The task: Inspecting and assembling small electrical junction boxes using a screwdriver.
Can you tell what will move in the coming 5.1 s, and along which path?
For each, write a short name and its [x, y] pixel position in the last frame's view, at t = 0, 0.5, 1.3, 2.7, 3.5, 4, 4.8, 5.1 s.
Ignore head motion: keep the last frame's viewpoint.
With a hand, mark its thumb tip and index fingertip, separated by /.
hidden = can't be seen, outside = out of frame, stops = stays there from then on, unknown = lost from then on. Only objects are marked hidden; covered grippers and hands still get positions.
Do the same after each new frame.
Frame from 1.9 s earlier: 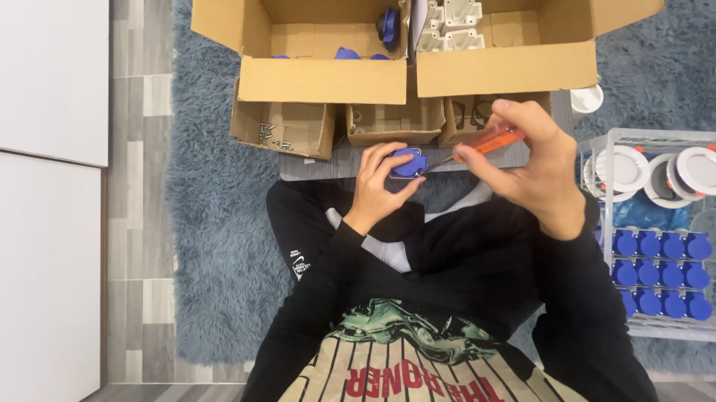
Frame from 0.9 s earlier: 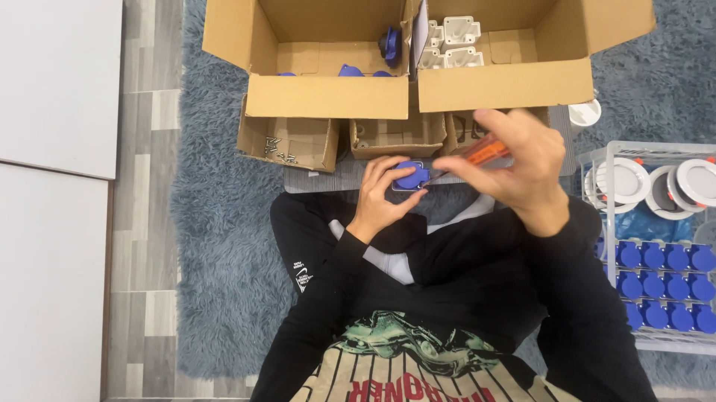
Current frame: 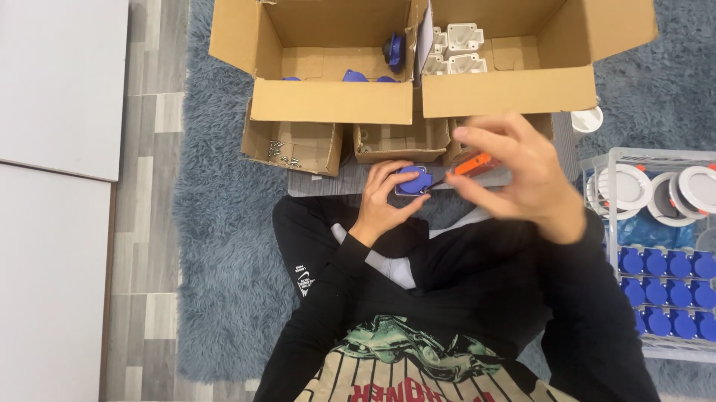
orange-handled screwdriver: [463, 171] [468, 169] [465, 173] [464, 171] [466, 170] [458, 173] [362, 142] [325, 146]
right hand: [450, 177]/[456, 131] [445, 172]/[465, 126] [448, 164]/[454, 134] [445, 168]/[456, 134] [448, 162]/[468, 127] [460, 188]/[453, 150] [369, 149]/[385, 127] [329, 152]/[335, 132]

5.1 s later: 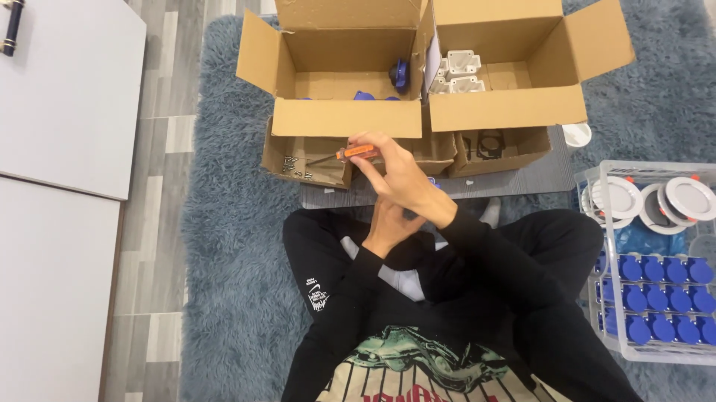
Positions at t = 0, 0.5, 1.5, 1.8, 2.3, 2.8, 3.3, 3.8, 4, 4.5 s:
orange-handled screwdriver: [347, 154] [339, 160] [429, 157] [441, 163] [464, 191] [434, 219] [388, 191] [416, 172] [428, 170] [440, 174]
small metal screw: hidden [302, 172] [332, 167] [342, 172] [371, 208] [399, 206] [430, 205] [444, 191] [455, 189] [457, 195]
left hand: [428, 211]/[419, 191] [424, 215]/[415, 195] [332, 171]/[329, 160] [337, 177]/[336, 169] [367, 212]/[373, 212] [437, 240]/[436, 209] [402, 203]/[366, 169] [425, 185]/[408, 151] [449, 183]/[430, 154] [450, 187]/[447, 156]
right hand: [350, 161]/[356, 141] [346, 166]/[349, 147] [457, 155]/[484, 138] [472, 162]/[500, 143] [492, 191]/[517, 163] [423, 236]/[431, 197] [434, 214]/[441, 189] [425, 205]/[435, 183] stops

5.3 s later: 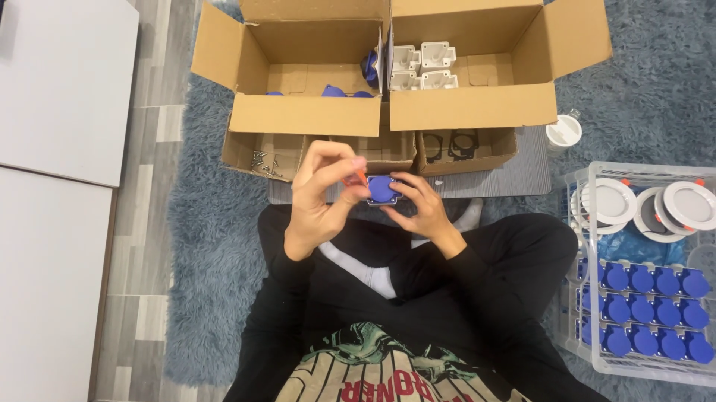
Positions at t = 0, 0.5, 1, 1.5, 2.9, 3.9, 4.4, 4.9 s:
left hand: [370, 189]/[368, 157] [357, 181]/[372, 157] [360, 185]/[376, 163] [378, 196]/[372, 160] [359, 183]/[372, 157] [362, 180]/[371, 151] [357, 183]/[373, 156] [380, 193]/[372, 156]

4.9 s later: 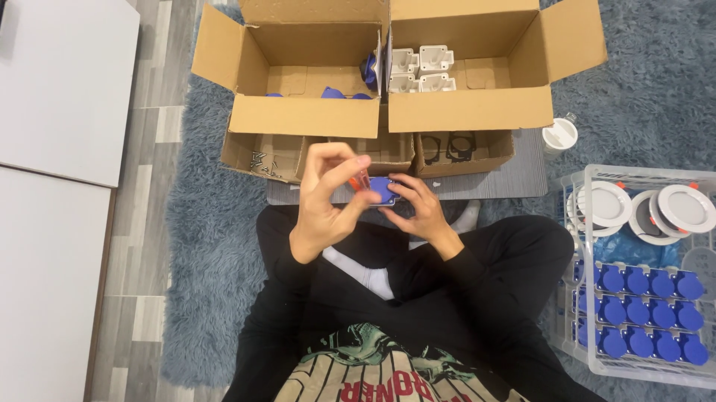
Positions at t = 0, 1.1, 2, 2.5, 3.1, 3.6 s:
left hand: [380, 193]/[372, 155] [354, 181]/[371, 156] [378, 186]/[368, 152] [368, 182]/[370, 152] [357, 180]/[372, 152] [363, 183]/[372, 152]

